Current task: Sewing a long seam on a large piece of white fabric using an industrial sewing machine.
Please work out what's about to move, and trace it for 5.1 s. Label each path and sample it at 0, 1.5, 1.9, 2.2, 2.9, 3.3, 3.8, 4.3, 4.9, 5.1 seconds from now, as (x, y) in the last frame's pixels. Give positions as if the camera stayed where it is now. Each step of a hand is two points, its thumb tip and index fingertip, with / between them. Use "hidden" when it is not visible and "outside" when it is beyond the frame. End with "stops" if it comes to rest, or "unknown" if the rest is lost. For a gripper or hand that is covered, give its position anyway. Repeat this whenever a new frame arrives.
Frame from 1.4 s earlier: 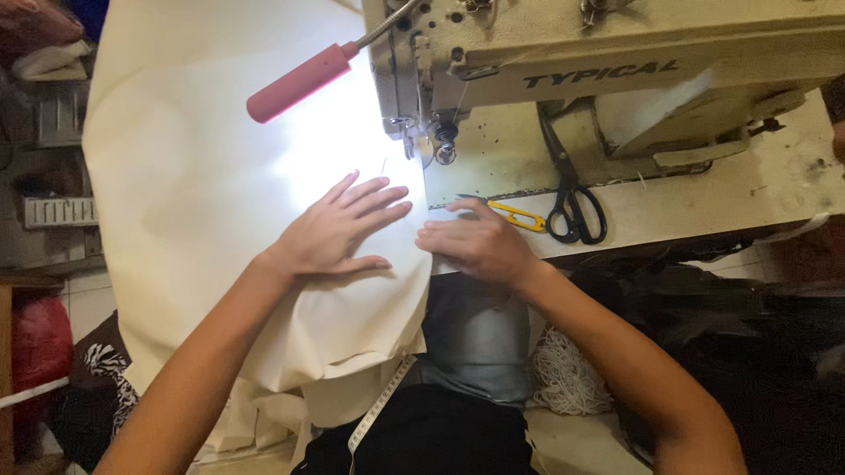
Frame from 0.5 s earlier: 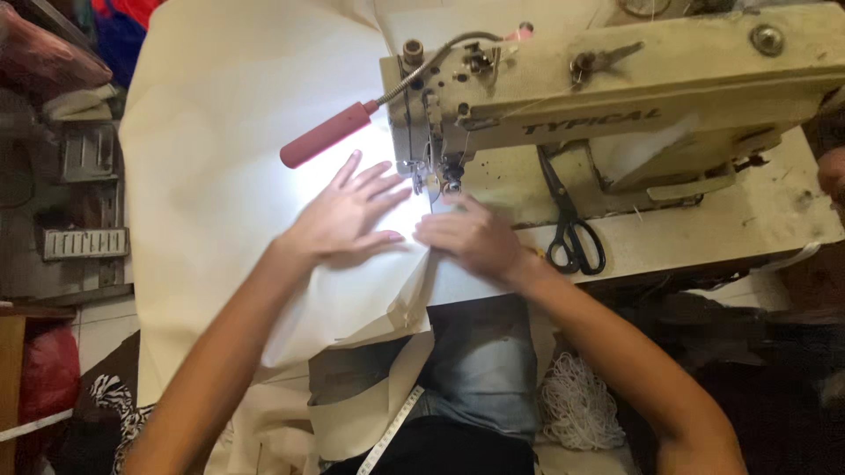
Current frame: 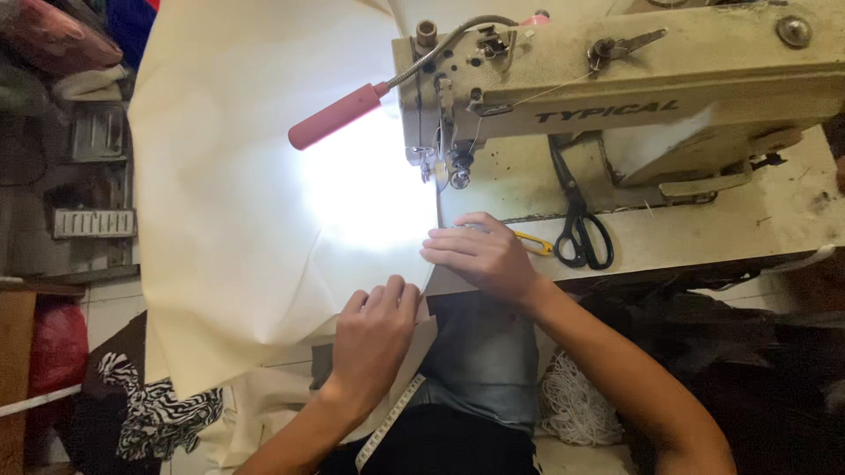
large white fabric piece: (280, 187) (281, 177) (279, 154) (271, 152) (271, 171) (272, 167) (275, 170) (273, 165) (267, 153) (266, 156)
left hand: (410, 291)/(403, 310) (402, 294)/(425, 248) (402, 257)/(420, 216) (398, 235)/(417, 191) (415, 261)/(407, 253) (418, 265)/(416, 236) (417, 269)/(415, 241) (419, 274)/(416, 241) (413, 237)/(409, 206) (409, 222)/(403, 199)
right hand: (437, 256)/(424, 256) (443, 268)/(440, 267) (440, 236)/(435, 234) (438, 211)/(431, 212) (423, 234)/(424, 236) (433, 246)/(427, 243) (434, 250)/(427, 248) (434, 247)/(429, 246) (431, 210)/(425, 211) (427, 204)/(424, 205)

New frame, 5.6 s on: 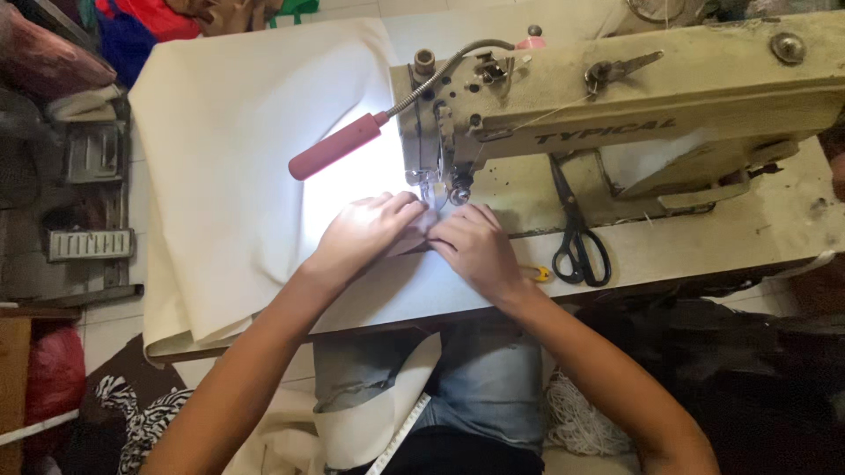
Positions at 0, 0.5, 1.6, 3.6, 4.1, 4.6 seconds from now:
left hand: (410, 226)/(412, 217) (407, 214)/(403, 210) (417, 237)/(418, 218) (414, 218)/(417, 200) (414, 217)/(415, 201) (418, 207)/(414, 205)
right hand: (430, 239)/(430, 239) (431, 237)/(433, 237) (433, 245)/(434, 243) (450, 221)/(452, 223) outside (502, 280)/(513, 237)

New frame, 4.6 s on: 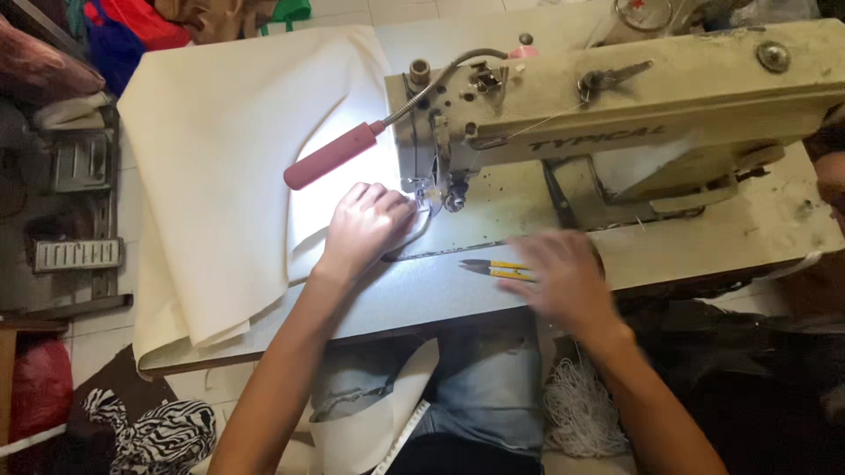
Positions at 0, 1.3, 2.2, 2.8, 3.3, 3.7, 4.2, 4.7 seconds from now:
large white fabric piece: (253, 185) (252, 185) (251, 216) (274, 287) (275, 284) (274, 289) (288, 310) (294, 306)
left hand: (412, 213)/(408, 212) (405, 205)/(402, 206) (276, 283)/(272, 285) (407, 399)/(386, 382) (363, 409)/(358, 394) (344, 400)/(331, 407) (454, 416)/(416, 435) (451, 419)/(415, 403)
right hand: (498, 285)/(507, 242) (479, 197)/(487, 207) (353, 392)/(346, 387) (406, 374)/(399, 360) (385, 362)/(397, 346) (400, 360)/(394, 341) (456, 346)/(442, 345) (439, 351)/(449, 372)

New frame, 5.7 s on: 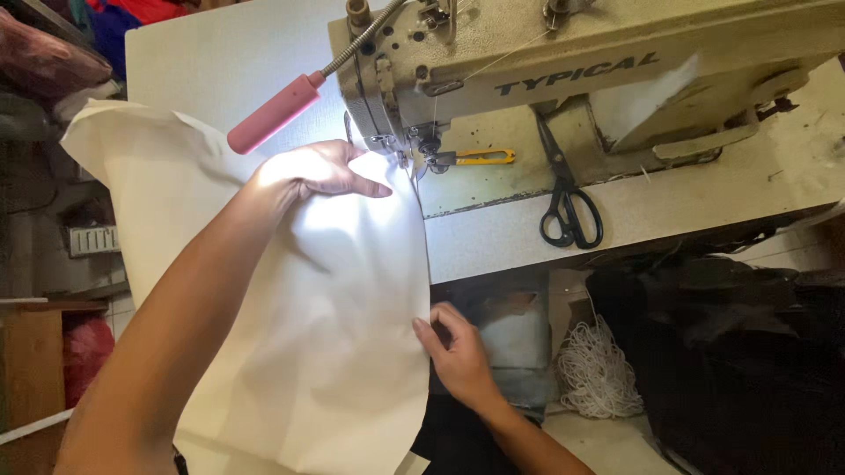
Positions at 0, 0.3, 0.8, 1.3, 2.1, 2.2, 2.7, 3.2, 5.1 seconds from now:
large white fabric piece: (291, 290) (292, 295) (286, 301) (251, 295) (252, 292) (250, 293) (258, 303) (253, 292) (254, 296)
left hand: (391, 195)/(381, 178) (385, 185)/(371, 177) (387, 206)/(357, 154) (392, 254)/(374, 260) (391, 255)/(377, 252) (395, 253)/(385, 255) (398, 207)/(400, 190) (393, 220)/(403, 194) (389, 203)/(394, 183)
right hand: (418, 321)/(434, 342) (411, 330)/(427, 346) (410, 334)/(419, 355) (422, 272)/(423, 269) (412, 176)/(405, 180) (415, 178)/(406, 180) (415, 215)/(411, 214) (415, 211)/(408, 209) unknown

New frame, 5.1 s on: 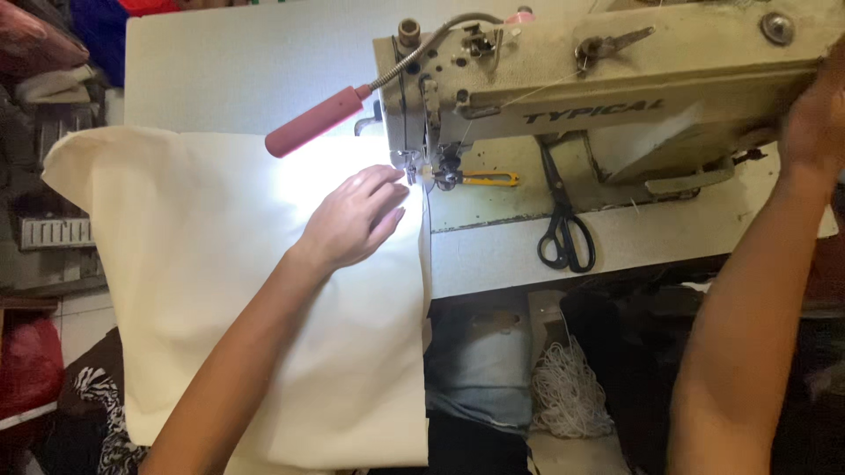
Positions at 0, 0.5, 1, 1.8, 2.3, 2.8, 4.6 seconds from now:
large white fabric piece: (257, 297) (259, 295) (264, 292) (273, 280) (267, 284) (264, 290) (280, 300)
left hand: (400, 210)/(406, 192) (399, 209)/(403, 196) (420, 221)/(403, 194) (416, 177)/(380, 183) (321, 262)/(330, 249) (371, 230)/(368, 218) (428, 459)/(415, 463)

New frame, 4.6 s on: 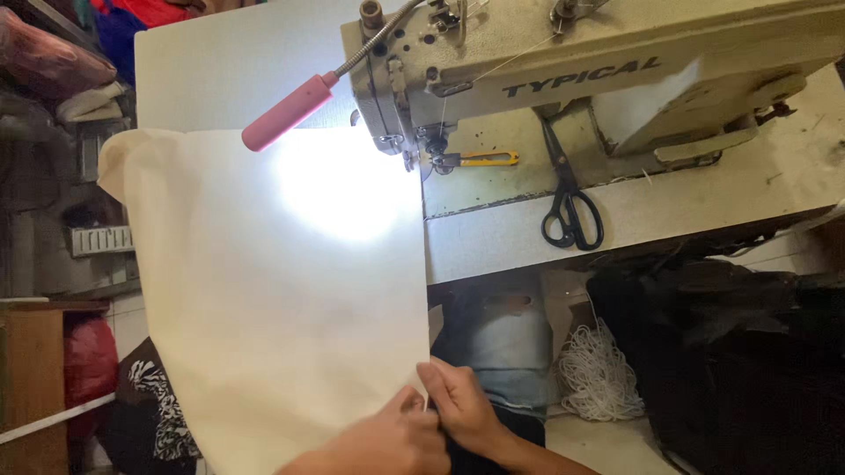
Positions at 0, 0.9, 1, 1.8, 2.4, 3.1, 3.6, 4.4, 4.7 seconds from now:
large white fabric piece: (284, 293) (270, 284) (272, 286) (272, 286) (278, 267) (288, 272) (273, 277) (272, 284) (277, 284)
left hand: (434, 443)/(421, 447) (407, 231)/(410, 217) (392, 223)/(396, 194) (398, 221)/(398, 190) (389, 180)/(390, 151) (371, 109)/(370, 111) (378, 208)/(379, 186) (389, 259)/(383, 202) (392, 228)/(385, 177)
right hand: (422, 366)/(431, 397) (423, 241)/(418, 237) (422, 245)/(413, 238) (423, 232)/(415, 228) (421, 191)/(409, 189) (418, 203)/(407, 196) stops

